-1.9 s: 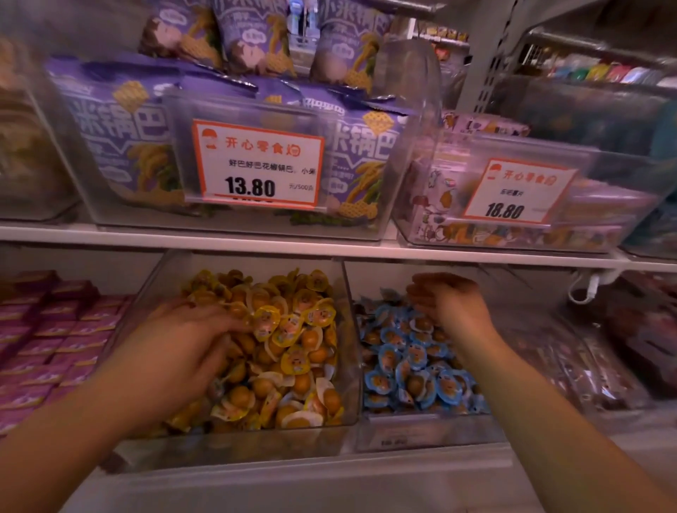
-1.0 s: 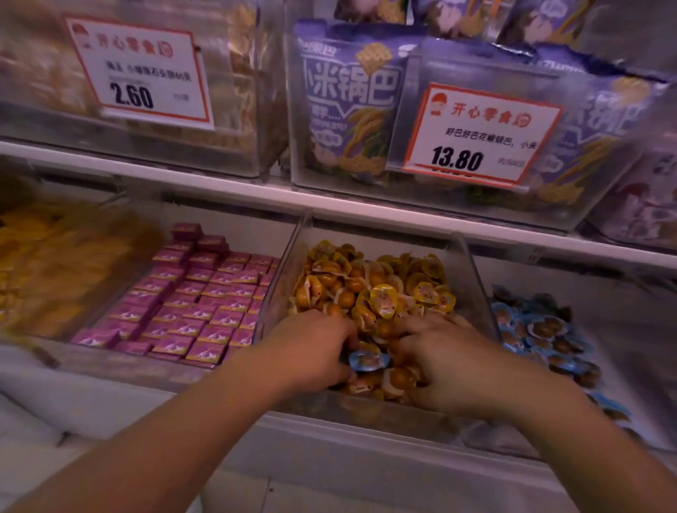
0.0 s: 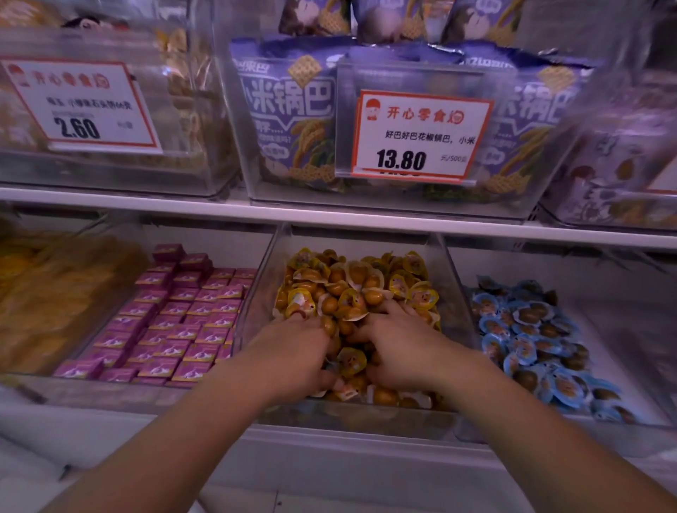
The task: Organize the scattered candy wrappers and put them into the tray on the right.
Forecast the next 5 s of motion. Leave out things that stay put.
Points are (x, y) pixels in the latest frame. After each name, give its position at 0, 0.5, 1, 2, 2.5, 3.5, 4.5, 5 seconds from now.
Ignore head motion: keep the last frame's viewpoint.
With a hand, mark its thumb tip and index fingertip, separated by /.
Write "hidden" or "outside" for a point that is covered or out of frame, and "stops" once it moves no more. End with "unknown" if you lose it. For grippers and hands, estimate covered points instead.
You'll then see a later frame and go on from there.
bunch of blue-wrapped candies: (342, 363) (342, 366) (327, 299) (478, 293) hidden hidden hidden hidden
bunch of blue-wrapped candies: hidden hidden hidden hidden hidden hidden (350, 318) (364, 336)
left hand: (342, 378)/(329, 358) (353, 365)/(331, 355) (337, 290)/(330, 296) (466, 359)/(445, 262) (415, 356)/(414, 330) (421, 361)/(422, 314) (351, 327)/(368, 325) (382, 347)/(378, 337)
right hand: (355, 372)/(337, 343) (375, 342)/(364, 339) (361, 340)/(359, 330) (470, 266)/(469, 261) (449, 287)/(430, 282) (467, 291)/(439, 279) (414, 361)/(407, 345) (385, 355)/(373, 338)

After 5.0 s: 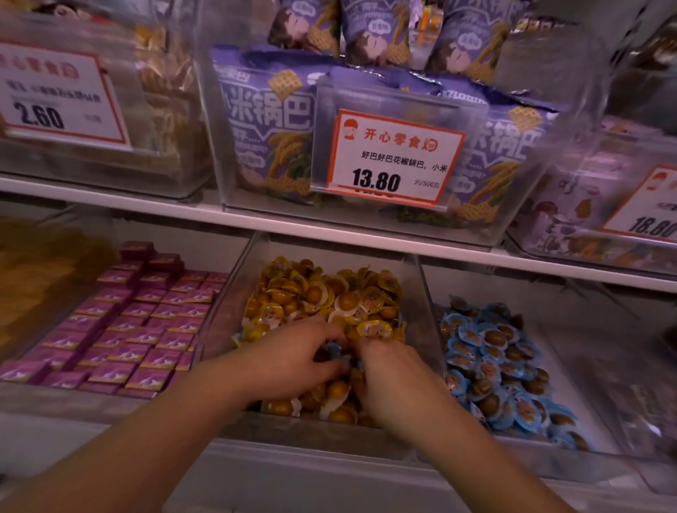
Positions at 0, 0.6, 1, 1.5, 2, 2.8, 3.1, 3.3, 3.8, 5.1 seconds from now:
bunch of blue-wrapped candies: (333, 350) (382, 313) (493, 327) hidden hidden hidden hidden hidden hidden hidden
bunch of blue-wrapped candies: hidden hidden hidden hidden hidden hidden (392, 358) (393, 364) (384, 347) (441, 311)
left hand: (350, 363)/(348, 352) (392, 317)/(393, 303) (418, 321)/(431, 295) (400, 376)/(402, 330) (387, 349)/(384, 324) (387, 362)/(387, 332) (398, 400)/(402, 341) (397, 406)/(402, 351) (392, 351)/(404, 335) (412, 334)/(423, 266)
right hand: (353, 371)/(343, 352) (386, 281)/(355, 289) (474, 316)/(467, 303) (433, 326)/(422, 303) (448, 318)/(428, 329) (437, 323)/(425, 327) (437, 324)/(423, 324) (437, 323)/(424, 325) (438, 323)/(424, 325) (418, 297)/(418, 283)

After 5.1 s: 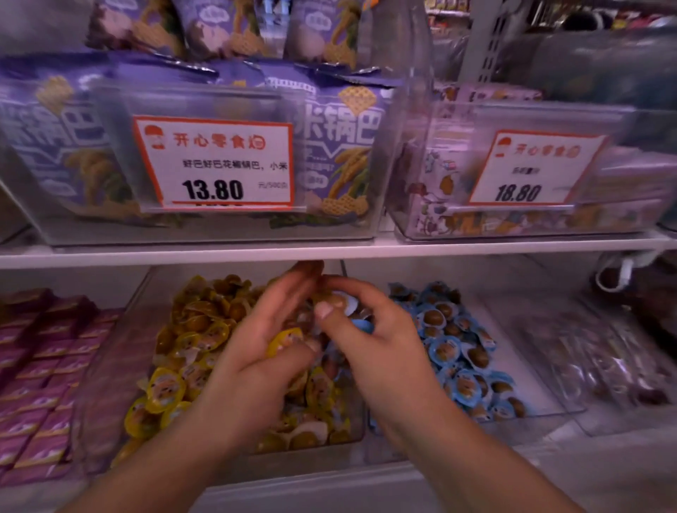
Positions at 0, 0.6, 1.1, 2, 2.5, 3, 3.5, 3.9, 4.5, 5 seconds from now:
bunch of blue-wrapped candies: hidden hidden hidden hidden (318, 313) (248, 335) (223, 339) (256, 336) (271, 342) (391, 343)
left hand: (314, 345)/(317, 269) (311, 331)/(311, 309) (299, 321)/(295, 287) (339, 332)/(320, 296) (336, 327)/(331, 310) (243, 305)/(254, 302) (215, 321)/(217, 306) (243, 328)/(248, 307) (309, 375)/(268, 279) (350, 372)/(344, 298)
right hand: (318, 303)/(315, 288) (435, 290)/(426, 296) (358, 316)/(346, 324) (361, 314)/(350, 327) (358, 314)/(349, 326) (350, 300)/(336, 286) (256, 358)/(259, 359) (258, 337)/(252, 337) (282, 309)/(256, 311) (379, 326)/(370, 307)

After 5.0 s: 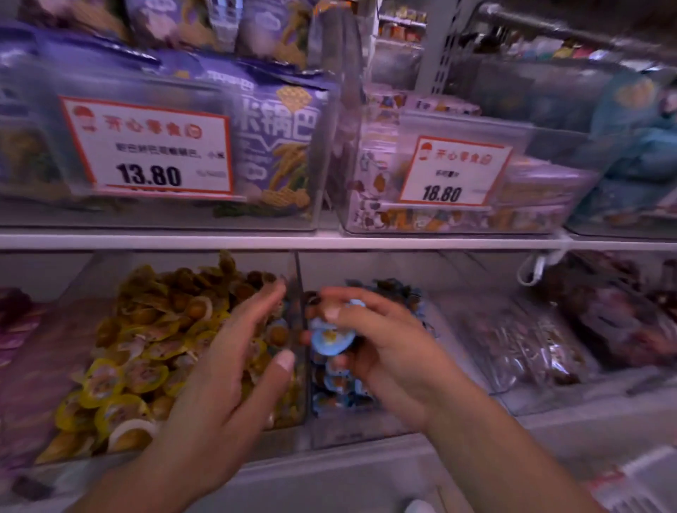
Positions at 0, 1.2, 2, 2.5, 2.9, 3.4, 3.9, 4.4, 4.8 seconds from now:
bunch of blue-wrapped candies: hidden hidden (254, 340) (211, 342) (208, 354) (198, 310) (246, 301) (329, 314) (342, 324)
left hand: (289, 357)/(288, 288) (263, 365)/(266, 347) (258, 352)/(256, 347) (192, 354)/(229, 331) (192, 356)/(227, 336) (191, 312)/(219, 295) (229, 339)/(234, 285) (252, 400)/(267, 377) (236, 405)/(270, 368)
right hand: (322, 315)/(315, 298) (300, 323)/(301, 294) (300, 323)/(300, 294) (267, 326)/(258, 307) (247, 334)/(236, 325) (211, 307)/(222, 278) (230, 319)/(231, 291) (324, 310)/(312, 300) (335, 320)/(324, 310)

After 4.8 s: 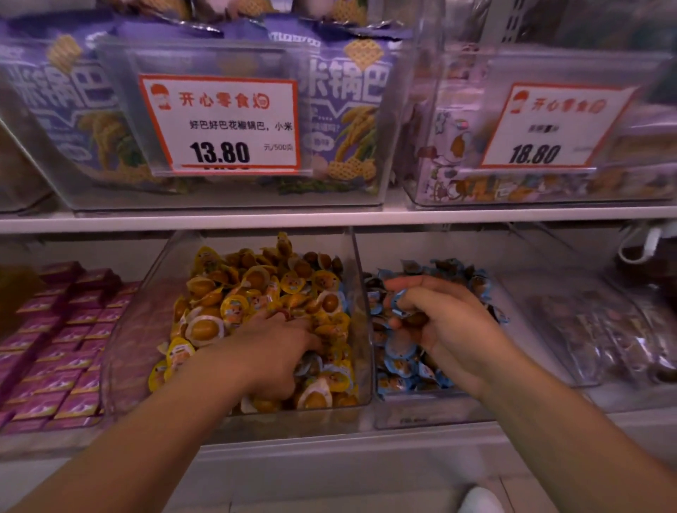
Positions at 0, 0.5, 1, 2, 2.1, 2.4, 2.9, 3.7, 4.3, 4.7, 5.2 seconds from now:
bunch of blue-wrapped candies: (403, 305) (402, 295) (378, 286) (400, 298) (426, 293) (414, 306) (421, 304) (414, 301) (368, 272) (402, 290) hidden
blue-wrapped candy: (309, 365) (311, 299) (336, 286) hidden hidden hidden hidden hidden hidden hidden hidden
bunch of yellow-wrapped candies: hidden hidden hidden hidden hidden hidden hidden (298, 325) (314, 303) (288, 309) (293, 295)
left hand: (299, 381)/(328, 347) (320, 320)/(308, 285) (340, 295)/(348, 258) (390, 312)/(381, 240) (336, 283)/(358, 282) (357, 402)/(345, 379) (341, 356)/(350, 351) (308, 345)/(312, 327) (341, 287)/(329, 261) (304, 293)/(299, 275) (295, 277)/(290, 263)
right hand: (396, 300)/(384, 290) (398, 288)/(387, 280) (371, 253)/(361, 274) (382, 280)/(367, 276) (410, 281)/(395, 272) (401, 295)/(386, 288) (409, 292)/(395, 284) (397, 291)/(383, 284) (352, 260)/(337, 277) (408, 281)/(410, 271) (287, 319)/(286, 281)

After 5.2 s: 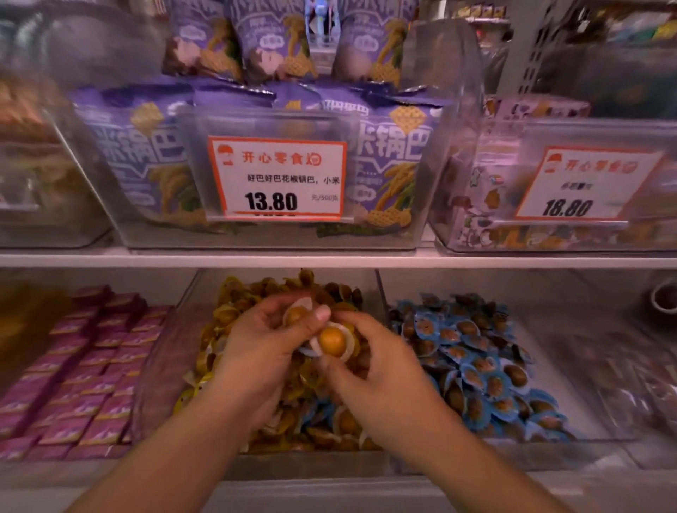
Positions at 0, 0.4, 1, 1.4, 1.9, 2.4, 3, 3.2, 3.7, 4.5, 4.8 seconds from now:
bunch of yellow-wrapped candies: (320, 331) (271, 335) hidden hidden hidden hidden hidden hidden hidden hidden hidden
blue-wrapped candy: hidden hidden (376, 316) (372, 329) (373, 328) (338, 311) (306, 362) (320, 357) (425, 316) hidden hidden
yellow-wrapped candy: hidden hidden hidden hidden hidden (285, 357) (265, 346) (273, 349) hidden hidden hidden
left hand: (325, 314)/(317, 298) (289, 322)/(271, 294) (322, 421)/(329, 395) (331, 434)/(350, 364) (331, 411)/(341, 373) (302, 336)/(296, 310) (293, 342)/(294, 294) (310, 347)/(302, 286) (325, 352)/(342, 336) (327, 382)/(316, 385) (368, 336)/(367, 317)
right hand: (315, 355)/(315, 317) (309, 336)/(293, 316) (375, 316)/(363, 300) (370, 333)/(362, 318) (371, 332)/(360, 317) (340, 302)/(326, 294) (302, 317)/(278, 327) (301, 329)/(298, 319) (430, 291)/(421, 284) (384, 336)/(384, 299) (390, 328)/(382, 301)

